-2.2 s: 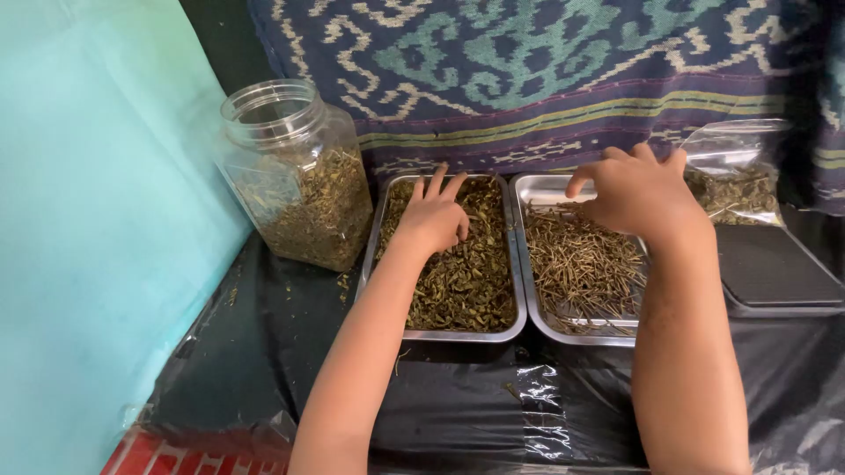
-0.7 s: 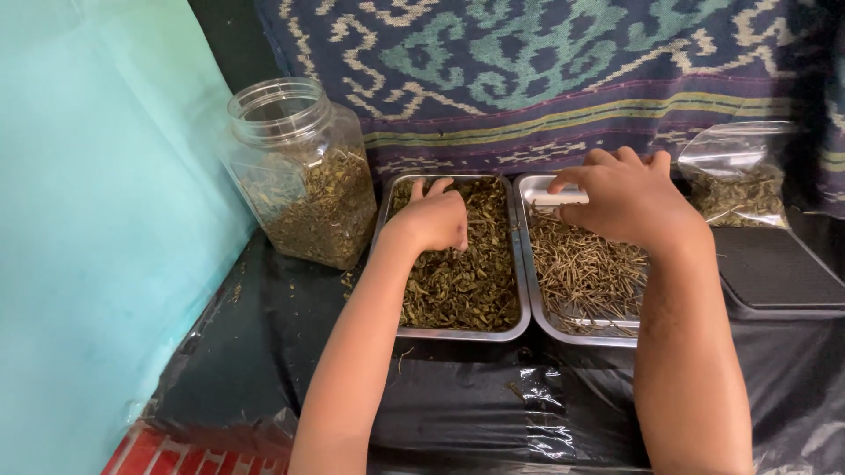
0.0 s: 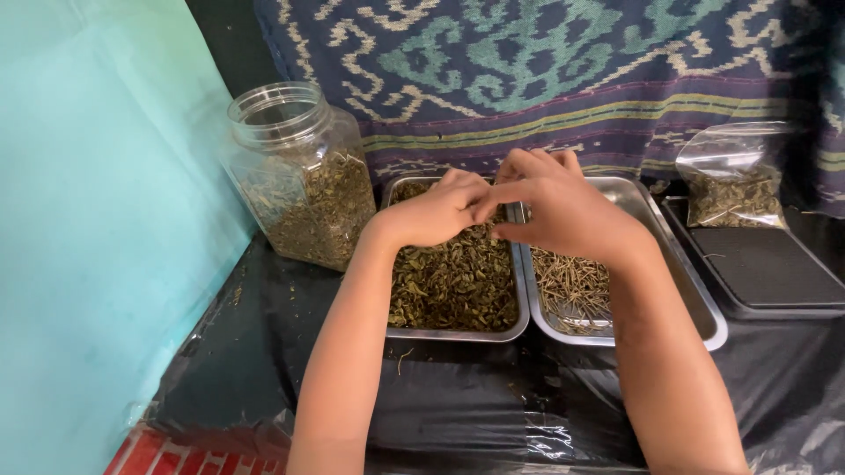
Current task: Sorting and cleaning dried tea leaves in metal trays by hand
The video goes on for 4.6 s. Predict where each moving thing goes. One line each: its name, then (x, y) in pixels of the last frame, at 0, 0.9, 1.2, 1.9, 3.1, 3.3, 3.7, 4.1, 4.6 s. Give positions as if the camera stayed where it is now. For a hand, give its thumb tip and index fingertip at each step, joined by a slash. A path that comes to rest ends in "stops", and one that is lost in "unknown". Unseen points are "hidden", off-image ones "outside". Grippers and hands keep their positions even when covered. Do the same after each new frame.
left hand: (488, 212)/(475, 227) (505, 198)/(484, 202) (519, 193)/(499, 194) (434, 234)/(470, 264) (434, 229)/(450, 237) (442, 206)/(459, 217) (431, 263)/(444, 264) (416, 240)/(431, 237) (451, 244)/(469, 249)
right hand: (497, 237)/(486, 217) (477, 229)/(484, 221) (493, 210)/(491, 209) (587, 206)/(555, 188) (575, 209)/(549, 187) (577, 209)/(549, 186) (575, 209)/(544, 189) (559, 216)/(541, 191) (556, 218)/(540, 191)

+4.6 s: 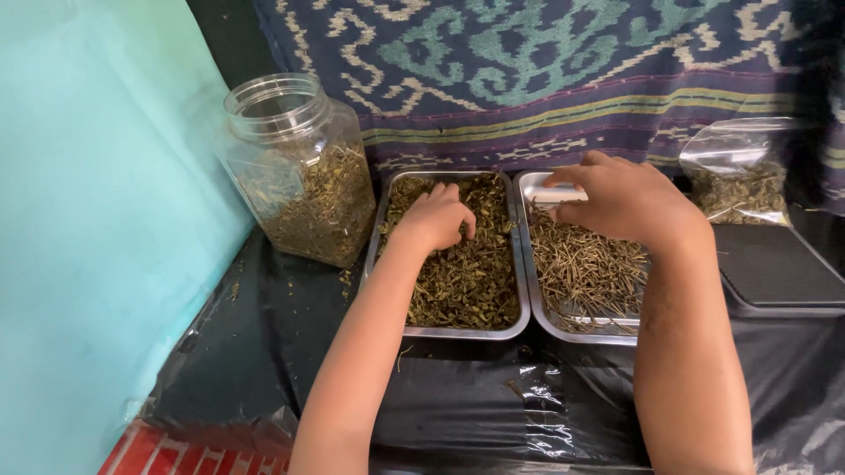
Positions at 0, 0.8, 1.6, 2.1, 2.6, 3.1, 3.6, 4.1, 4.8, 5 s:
small dried tea stem: hidden hidden hidden hidden hidden hidden hidden (472, 232) (502, 227) hidden
left hand: (453, 238)/(471, 244) (422, 217)/(454, 232) (443, 231)/(448, 242) (497, 210)/(479, 221) (416, 244)/(404, 239) (430, 244)/(419, 234) (449, 252)/(431, 246) (471, 233)/(476, 232) (492, 223)/(476, 241) (418, 233)/(401, 229)
right hand: (560, 213)/(544, 185) (557, 212)/(542, 186) (553, 217)/(540, 188) (501, 228)/(513, 223) (592, 206)/(581, 198) (586, 210)/(569, 194) (574, 211)/(560, 193) (566, 217)/(544, 187) (502, 224)/(510, 217) (586, 209)/(573, 215)

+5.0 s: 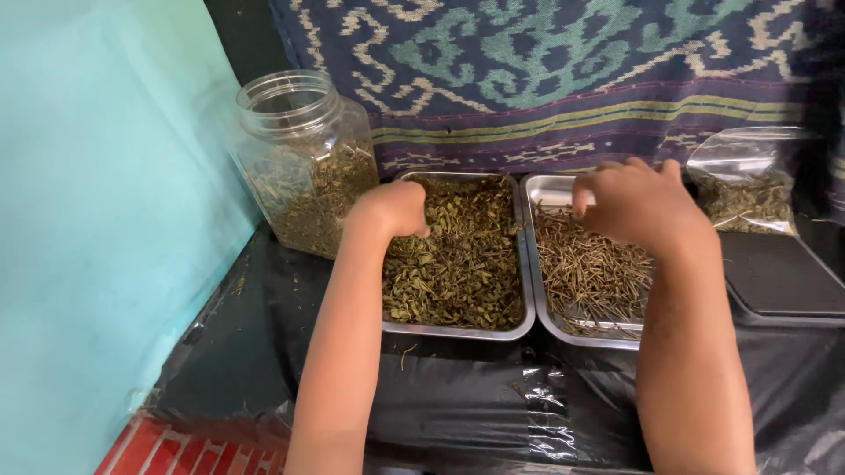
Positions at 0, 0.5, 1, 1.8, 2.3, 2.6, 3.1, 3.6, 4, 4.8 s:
dried tea leaf with stem: hidden hidden hidden hidden (475, 224) (495, 222) hidden hidden hidden hidden
small dried tea stem: hidden hidden hidden hidden hidden hidden hidden hidden (444, 242) (496, 222)
left hand: (424, 235)/(407, 230) (435, 240)/(438, 249) (479, 225)/(479, 229) (457, 237)/(452, 248) (466, 219)/(481, 222) (491, 224)/(489, 220) (497, 193)/(498, 201) (413, 265)/(407, 230) (433, 234)/(442, 247) (491, 225)/(488, 235)
right hand: (593, 215)/(580, 220) (578, 225)/(570, 208) (568, 221)/(555, 209) (562, 222)/(551, 208) (560, 222)/(548, 209) (557, 224)/(545, 210) (536, 223)/(553, 223) (586, 210)/(576, 190) (581, 211)/(568, 184) (506, 225)/(509, 217)

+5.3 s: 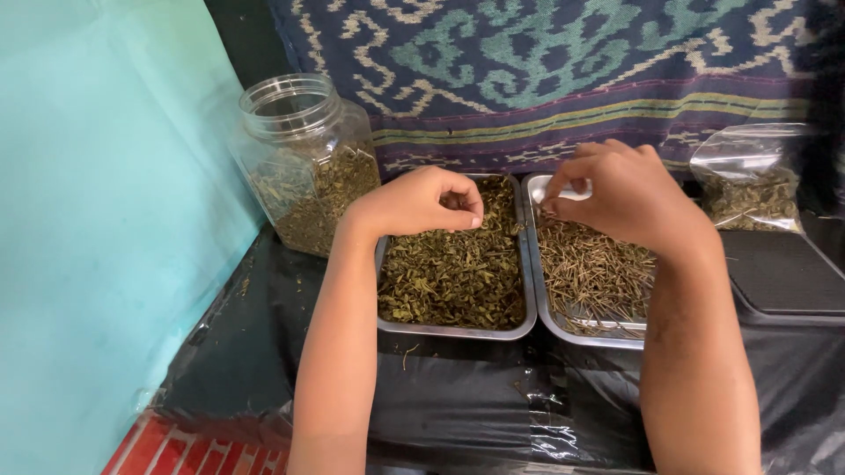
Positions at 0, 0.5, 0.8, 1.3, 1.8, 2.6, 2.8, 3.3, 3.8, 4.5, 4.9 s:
left hand: (480, 220)/(478, 227) (475, 220)/(486, 210) (403, 221)/(438, 216) (439, 212)/(476, 210) (452, 245)/(440, 244) (524, 213)/(504, 220) (523, 223)/(510, 226) (461, 234)/(461, 245) (490, 228)/(486, 234) (444, 278)/(461, 260) (431, 214)/(469, 202)
right hand: (557, 204)/(552, 210) (590, 196)/(579, 182) (591, 191)/(578, 170) (589, 193)/(572, 168) (584, 196)/(570, 173) (538, 228)/(551, 222) (543, 222)/(549, 226) (594, 215)/(603, 207) (565, 213)/(554, 219) (632, 207)/(597, 189) (606, 203)/(593, 177)

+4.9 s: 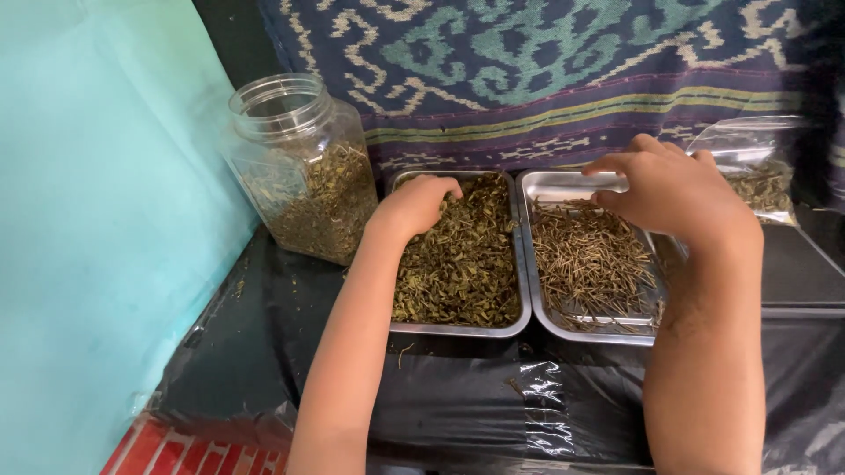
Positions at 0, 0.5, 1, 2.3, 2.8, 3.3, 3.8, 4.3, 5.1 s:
left hand: (425, 211)/(463, 200) (458, 213)/(456, 217) (448, 221)/(453, 236) (444, 235)/(441, 246) (461, 224)/(457, 240) (434, 211)/(468, 205) (478, 251)/(478, 263) (489, 230)/(501, 230) (464, 257)/(477, 250)
right hand: (599, 199)/(586, 173) (592, 201)/(582, 176) (583, 206)/(572, 185) (563, 209)/(552, 188) (563, 211)/(548, 190) (561, 211)/(548, 190) (563, 213)/(547, 188) (548, 213)/(536, 204) (537, 221)/(528, 202)

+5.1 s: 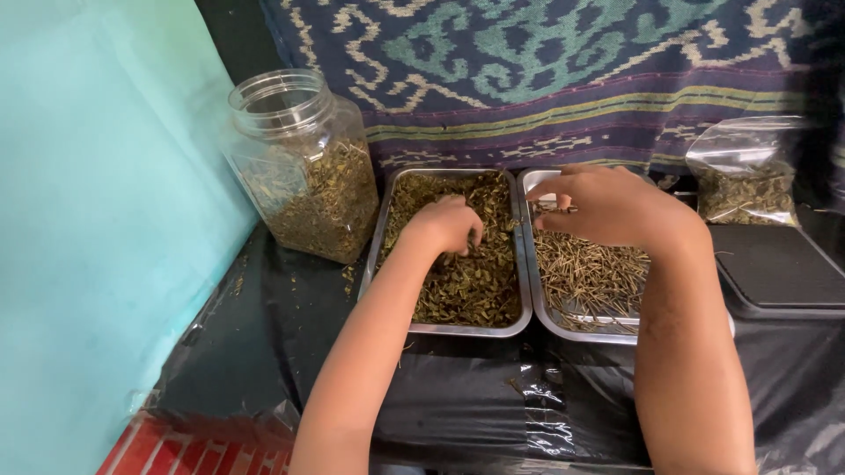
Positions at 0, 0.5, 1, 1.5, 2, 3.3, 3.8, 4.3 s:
left hand: (464, 256)/(477, 248) (487, 240)/(494, 239) (481, 229)/(472, 230) (516, 216)/(523, 197) (515, 217)/(536, 201) (450, 225)/(462, 246) (481, 275)/(471, 260) (437, 219)/(473, 223)
right hand: (539, 220)/(529, 200) (540, 221)/(529, 193) (541, 218)/(530, 189) (525, 217)/(524, 216) (593, 215)/(591, 235) (566, 213)/(553, 186) (555, 219)/(548, 194) (556, 220)/(547, 193)

